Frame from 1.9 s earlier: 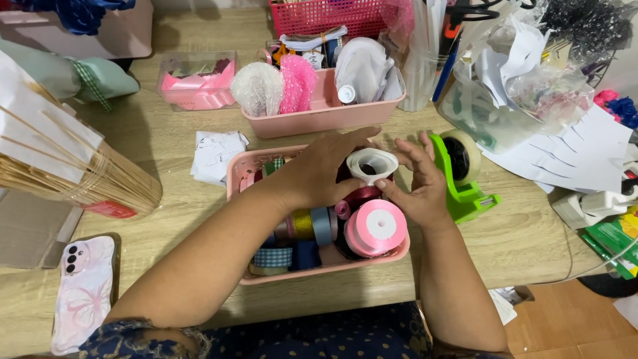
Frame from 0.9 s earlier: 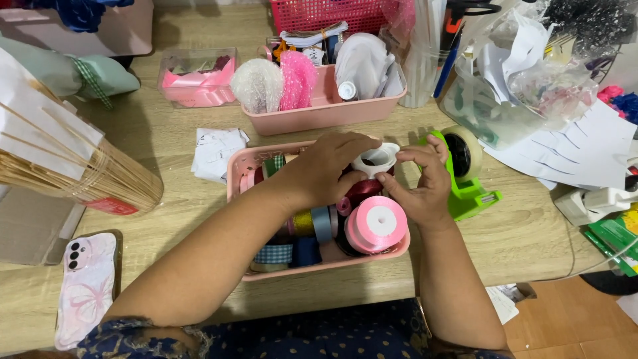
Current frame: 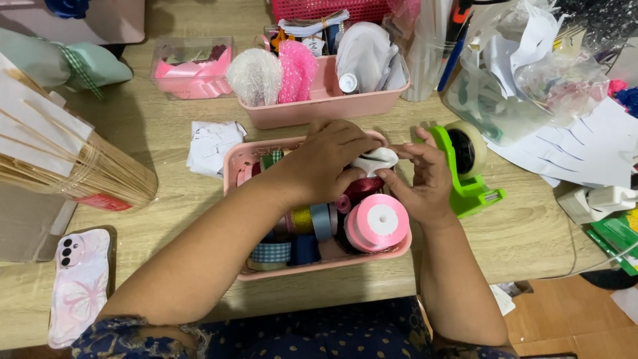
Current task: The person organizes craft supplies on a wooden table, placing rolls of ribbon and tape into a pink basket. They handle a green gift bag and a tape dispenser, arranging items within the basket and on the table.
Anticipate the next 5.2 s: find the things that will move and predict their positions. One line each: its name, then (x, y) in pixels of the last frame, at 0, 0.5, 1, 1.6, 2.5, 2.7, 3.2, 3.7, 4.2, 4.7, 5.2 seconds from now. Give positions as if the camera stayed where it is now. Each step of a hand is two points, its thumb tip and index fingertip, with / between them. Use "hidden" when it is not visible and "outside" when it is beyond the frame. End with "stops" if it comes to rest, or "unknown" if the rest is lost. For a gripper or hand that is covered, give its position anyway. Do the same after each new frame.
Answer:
left hand: (366, 175)/(377, 147) (378, 178)/(381, 137) (376, 164)/(385, 131) (372, 150)/(381, 152) (366, 152)/(374, 161) (364, 159)/(365, 163) (363, 155)/(366, 159) (361, 159)/(373, 151) (383, 151)/(390, 125) (366, 177)/(381, 119) (362, 176)/(389, 117)
right hand: (377, 171)/(407, 150) (376, 170)/(385, 161) (406, 174)/(410, 133) (389, 163)/(400, 127) (386, 162)/(390, 128) (386, 163)/(390, 130) (388, 162)/(387, 136) (383, 169)/(390, 133) (380, 166)/(382, 133) (380, 166)/(373, 145) (384, 166)/(372, 146)

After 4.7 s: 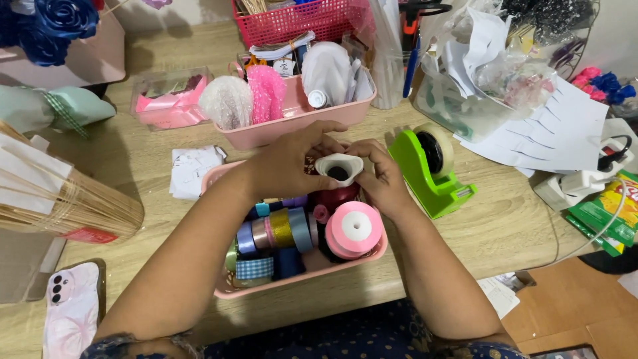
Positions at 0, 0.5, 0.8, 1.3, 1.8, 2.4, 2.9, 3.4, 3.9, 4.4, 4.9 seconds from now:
maroon ribbon roll with white core: (337, 181) (339, 182) (341, 178) (346, 178) (354, 185) (339, 183) (328, 181) stops
jar of wooden skewers: (69, 198) (69, 198) (69, 198) (69, 198) (69, 198) (69, 198) (69, 198) (38, 172) (107, 112) (123, 104) (130, 120)
left hand: (336, 186)/(345, 130) (332, 186)/(351, 127) (334, 174)/(348, 145) (344, 184)/(352, 152) (365, 208)/(371, 151) (360, 192)/(361, 141) (83, 199)/outside (98, 186)/outside (159, 138)/(59, 137) (171, 126)/(76, 118) (73, 106)/(78, 121)
right hand: (354, 173)/(345, 155) (357, 173)/(345, 155) (358, 169)/(348, 156) (357, 172)/(363, 144) (395, 164)/(403, 121) (404, 157)/(412, 124) (414, 149)/(422, 124) (408, 153)/(421, 124) (408, 155)/(417, 125) (405, 156)/(416, 127) (398, 170)/(416, 126)

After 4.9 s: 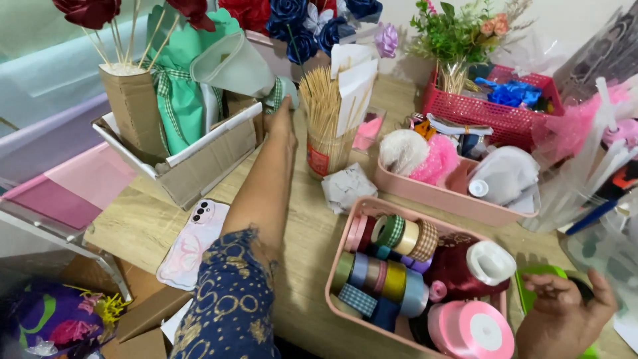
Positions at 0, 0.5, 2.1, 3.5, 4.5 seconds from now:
pale green gift bag with gingham bow: (246, 72) (248, 72) outside (28, 123) (140, 97)
left hand: (289, 96)/(278, 105) (285, 81)/(272, 95) (276, 228)/(280, 224) (112, 140)/(58, 119) (148, 99)/(78, 70)
right hand: (544, 302)/(590, 273) (553, 290)/(587, 269) outside/(351, 349) outside/(372, 329) outside/(379, 326)

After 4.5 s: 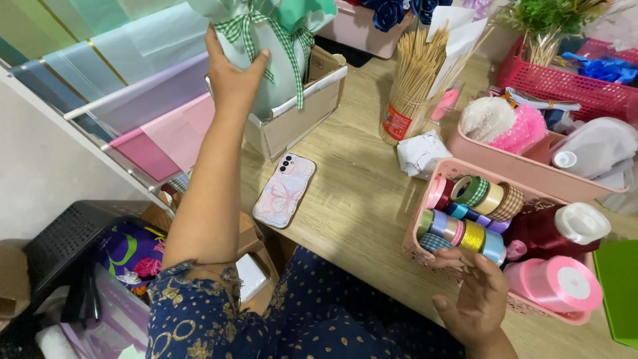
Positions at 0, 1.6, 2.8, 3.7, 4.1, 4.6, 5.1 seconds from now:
pale green gift bag with gingham bow: (257, 50) (282, 65) stops
cream ribbon roll: hidden (352, 55) (354, 76) (494, 195) (568, 245) (502, 267) (489, 276)
left hand: (265, 52)/(212, 23) (383, 105)/(375, 79) (360, 82)/(346, 75) (499, 220)/(484, 156) (565, 250)/(579, 216) (485, 258)/(463, 258) (499, 243)/(482, 237)

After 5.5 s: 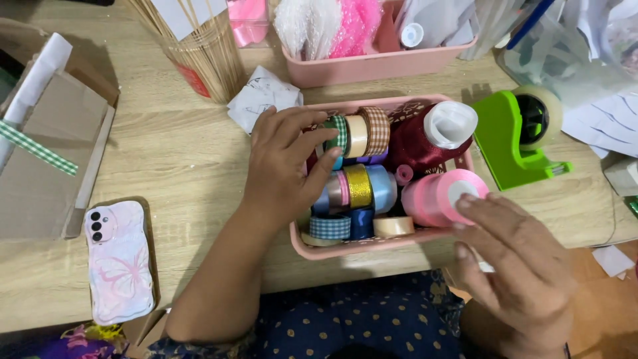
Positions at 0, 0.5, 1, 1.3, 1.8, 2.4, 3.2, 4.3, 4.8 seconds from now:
jar of wooden skewers: (197, 48) (197, 48) (197, 48) (185, 43) (186, 26) (151, 17) (101, 56) (105, 60) (105, 60)
crumpled white paper: (263, 97) (263, 97) (263, 97) (263, 97) (263, 97) (263, 97) (263, 97) (219, 105) (214, 111)
left hand: (337, 147)/(334, 134) (308, 129)/(301, 103) (194, 105)/(141, 84) (216, 108)/(151, 84) (224, 59)/(103, 15) (212, 29)/(47, 7) (192, 87)/(67, 85) (241, 122)/(209, 99) (288, 87)/(297, 66)
right hand: (451, 248)/(455, 230) (434, 275)/(456, 189) (545, 250)/(559, 189) (506, 236)/(520, 193) (497, 231)/(514, 196) (496, 224)/(511, 190) (487, 228)/(505, 194) (492, 236)/(508, 200) (502, 246)/(506, 198)

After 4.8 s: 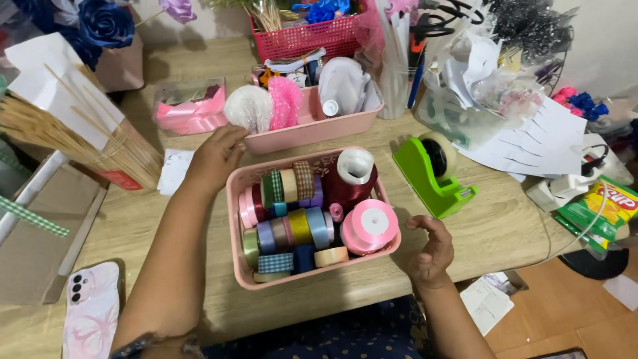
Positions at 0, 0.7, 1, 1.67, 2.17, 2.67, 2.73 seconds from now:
pink basket of ribbons: (312, 217) (310, 217) (313, 218) (294, 254) (298, 236) (295, 233) (293, 232)
left hand: (242, 150)/(247, 135) (247, 258)/(234, 221) (257, 278)/(232, 230) (230, 327)/(197, 262) (235, 312)/(209, 249) (236, 293)/(209, 239) (232, 289)/(206, 238)
right hand: (428, 257)/(428, 216) (392, 263)/(390, 212) (372, 259)/(391, 217) (361, 290)/(379, 247) (371, 277)/(395, 233) (364, 272)/(379, 223) (361, 271)/(376, 220)

